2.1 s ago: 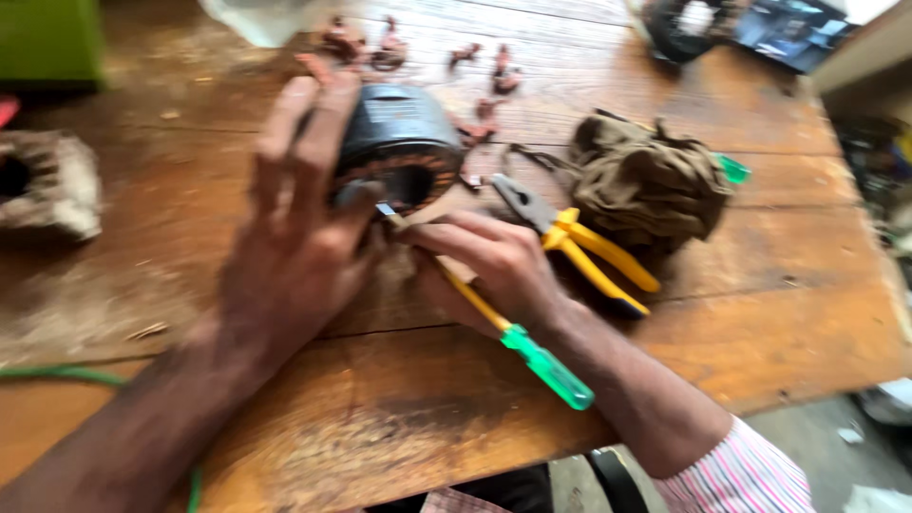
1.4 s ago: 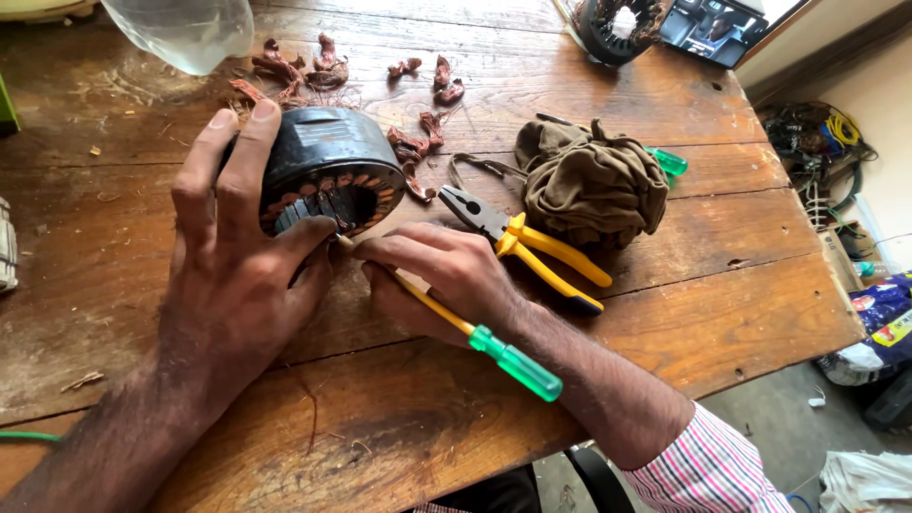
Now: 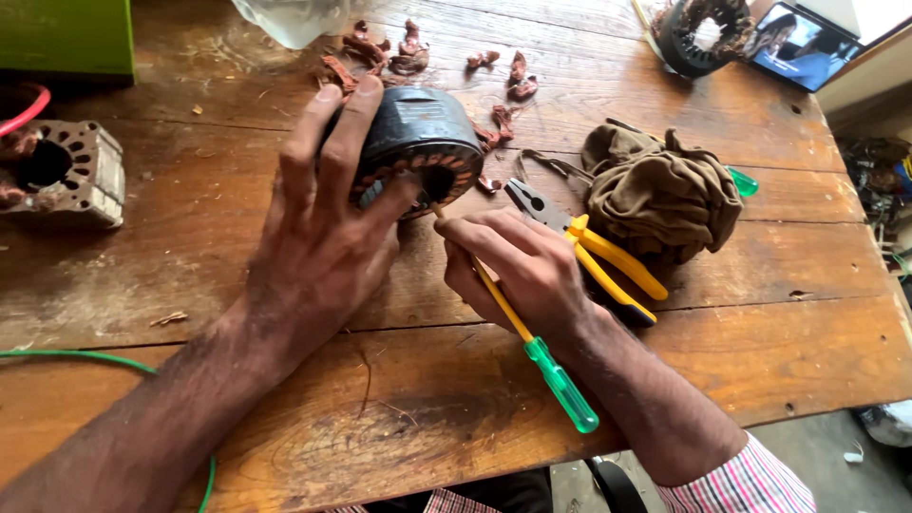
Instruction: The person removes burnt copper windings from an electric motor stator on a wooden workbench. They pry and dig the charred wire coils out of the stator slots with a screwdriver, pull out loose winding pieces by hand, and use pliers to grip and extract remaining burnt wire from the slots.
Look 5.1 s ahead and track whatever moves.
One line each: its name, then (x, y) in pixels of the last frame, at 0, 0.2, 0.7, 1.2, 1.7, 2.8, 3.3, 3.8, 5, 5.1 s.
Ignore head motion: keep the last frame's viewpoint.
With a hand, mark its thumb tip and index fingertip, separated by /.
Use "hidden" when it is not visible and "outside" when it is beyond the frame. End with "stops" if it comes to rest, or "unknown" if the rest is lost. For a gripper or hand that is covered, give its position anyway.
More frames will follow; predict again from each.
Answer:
screwdriver with green handle and yellow shaft: (512, 315) (509, 314) (510, 305) (514, 308) (535, 323) (538, 312) (511, 316) (507, 295) (521, 311) (518, 315)
left hand: (390, 215)/(424, 166) (395, 226)/(394, 189) (405, 221)/(393, 191) (408, 222)/(392, 196) (416, 221)/(398, 194) (403, 216)/(387, 188) (412, 237)/(388, 204) (409, 233)/(396, 200) (405, 225)/(402, 194) (406, 226)/(401, 193)
right hand: (455, 240)/(443, 226) (453, 257)/(437, 238) (448, 255)/(431, 235) (451, 257)/(431, 232) (473, 253)/(456, 235) (477, 240)/(463, 217) (443, 266)/(435, 243) (440, 249)/(425, 226) (451, 259)/(433, 236) (454, 265)/(431, 236)

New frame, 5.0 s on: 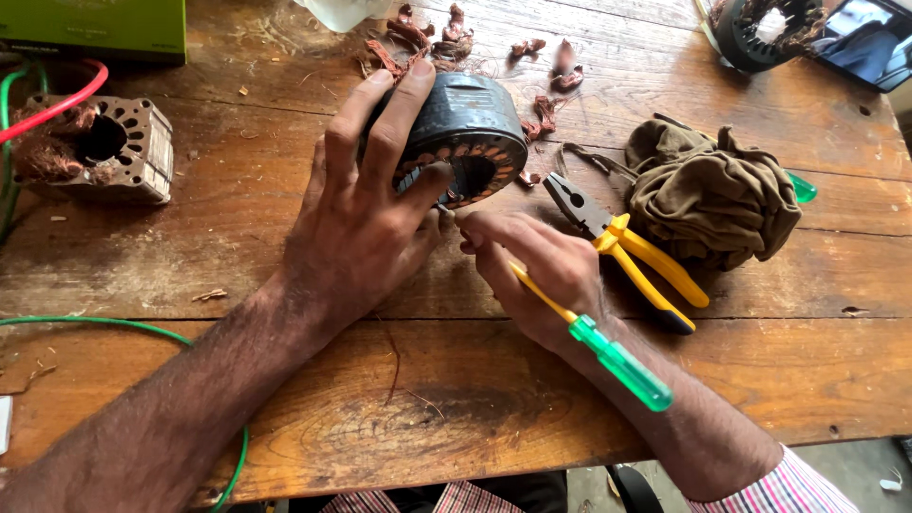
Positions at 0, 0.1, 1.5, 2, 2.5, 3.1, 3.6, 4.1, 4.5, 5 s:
black motor stator with burnt copper windings: (459, 140) (459, 140) (437, 134) (433, 134) (434, 133) (431, 137) (421, 137) (432, 139) stops
left hand: (436, 208)/(436, 176) (438, 208)/(435, 175) (433, 200)/(426, 171) (424, 201)/(424, 171) (425, 187)/(416, 176) (432, 207)/(414, 185) (424, 200)/(395, 191) (423, 208)/(390, 186) (425, 201)/(393, 187) (430, 205)/(401, 179)
right hand: (481, 245)/(466, 220) (484, 252)/(463, 221) (480, 230)/(485, 206) (479, 226)/(484, 202) (481, 223)/(485, 201) (481, 227)/(485, 204) (482, 228)/(485, 204) (487, 225)/(492, 202) (484, 228)/(489, 205) (491, 220)/(495, 199)

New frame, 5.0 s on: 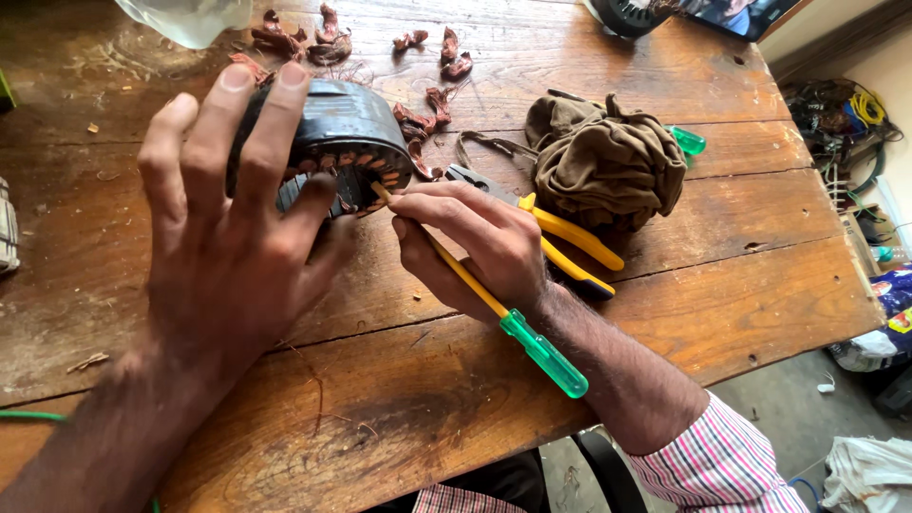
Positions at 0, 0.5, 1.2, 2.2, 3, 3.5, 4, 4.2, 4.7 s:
screwdriver with green handle and yellow shaft: (476, 285) (473, 285) (484, 286) (452, 290) (444, 288) (437, 276) (447, 276) (446, 279) (463, 285)
left hand: (342, 216)/(306, 194) (343, 217)/(293, 205) (328, 194)/(305, 186) (364, 231)/(333, 198) (350, 229)/(311, 190) (349, 232)/(304, 180) (346, 230)/(334, 178) (355, 228)/(343, 161) (345, 220)/(332, 195)
right hand: (403, 221)/(399, 200) (400, 221)/(396, 199) (411, 214)/(405, 197) (382, 251)/(365, 227) (378, 251)/(362, 230) (372, 246)/(352, 223) (383, 228)/(374, 204) (380, 233)/(369, 207) (392, 231)/(387, 205)

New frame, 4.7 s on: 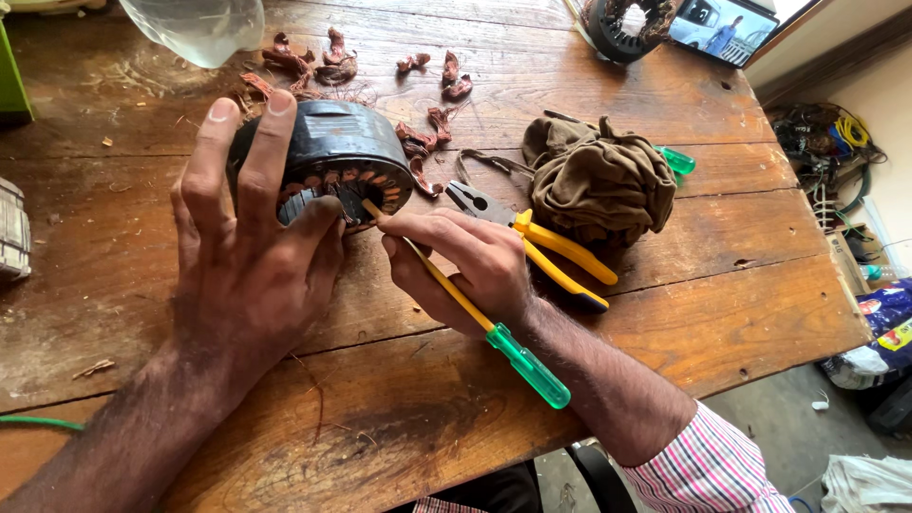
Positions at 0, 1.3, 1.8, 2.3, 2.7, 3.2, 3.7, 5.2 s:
black motor stator with burnt copper windings: (332, 167) (328, 162) (325, 163) (340, 163) (348, 155) (324, 179) (331, 163) (334, 156)
screwdriver with green handle and yellow shaft: (460, 299) (457, 296) (455, 299) (454, 303) (468, 292) (497, 280) (463, 257) (452, 148)
left hand: (345, 235)/(333, 210) (340, 214)/(304, 189) (328, 215)/(289, 196) (339, 197)/(308, 184) (340, 199)/(324, 185) (331, 229)/(303, 212) (346, 193)/(331, 119) (383, 285)/(344, 132)
right hand: (392, 246)/(388, 221) (390, 242)/(386, 217) (386, 243)/(382, 221) (386, 246)/(383, 228) (405, 233)/(400, 212) (435, 212)/(433, 188) (398, 225)/(407, 171) (425, 225)/(437, 199)

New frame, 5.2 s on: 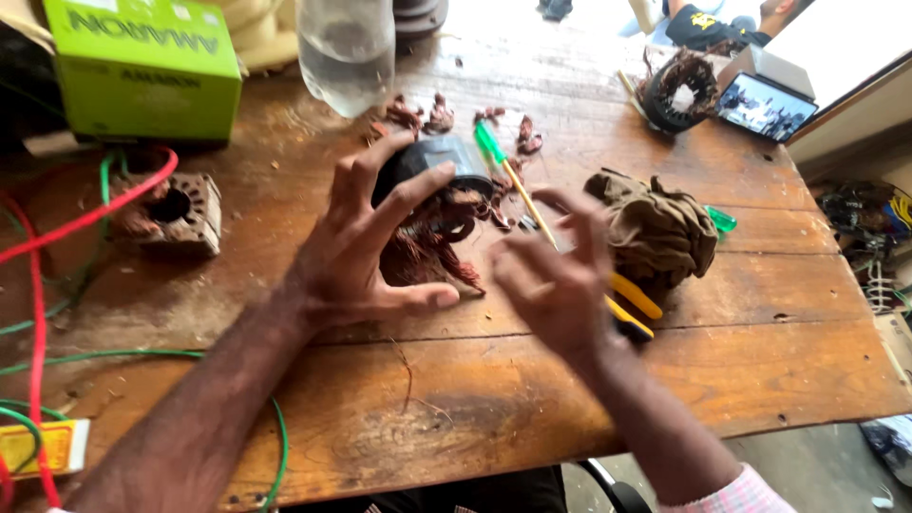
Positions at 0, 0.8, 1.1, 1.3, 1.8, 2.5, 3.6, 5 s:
black motor stator with burnt copper windings: (432, 192) (431, 219) (423, 211) (419, 205) (431, 215) stops
left hand: (454, 302)/(445, 174) (452, 256)/(404, 166) (440, 248)/(387, 161) (419, 229)/(384, 148) (432, 237)/(397, 166) (427, 239)/(397, 170) (428, 242)/(392, 168) (428, 231)/(404, 158)
right hand: (492, 256)/(505, 235) (425, 266)/(424, 235) (446, 276)/(456, 277) (445, 272)/(446, 264) (417, 259)/(424, 224) (420, 263)/(421, 231) (417, 255)/(426, 223) (430, 283)/(438, 261)

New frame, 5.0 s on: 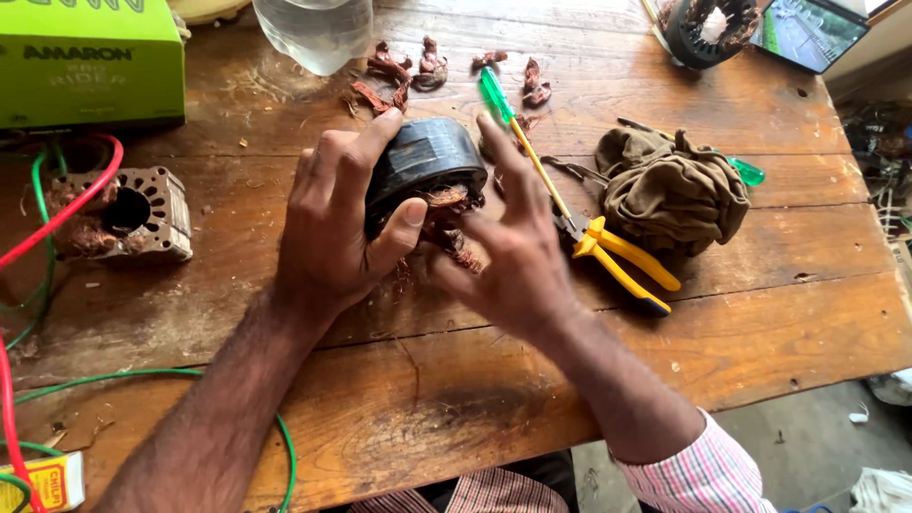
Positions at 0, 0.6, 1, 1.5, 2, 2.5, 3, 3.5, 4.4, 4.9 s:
black motor stator with burnt copper windings: (425, 178) (428, 176) (427, 177) (426, 176) (432, 175) (401, 164) (408, 169) (390, 203) (409, 233) (410, 225)
yellow-handled pliers: (594, 242) (594, 242) (594, 242) (594, 242) (594, 242) (594, 242) (594, 242) (594, 242) (572, 243) (587, 341)
left hand: (423, 202)/(389, 117) (430, 202)/(390, 120) (432, 207)/(386, 127) (431, 205)/(385, 122) (430, 197)/(399, 122) (499, 155)/(435, 124) (442, 88)/(407, 126) (435, 135)/(397, 173) (431, 210)/(412, 198) (449, 232)/(410, 252)
right hand: (429, 253)/(436, 228) (427, 230)/(429, 197) (434, 229)/(428, 198) (434, 240)/(422, 210) (457, 270)/(481, 221) (423, 255)/(444, 250) (409, 260)/(426, 275) (413, 250)/(453, 270) (574, 283)/(597, 269) (583, 387)/(564, 369)

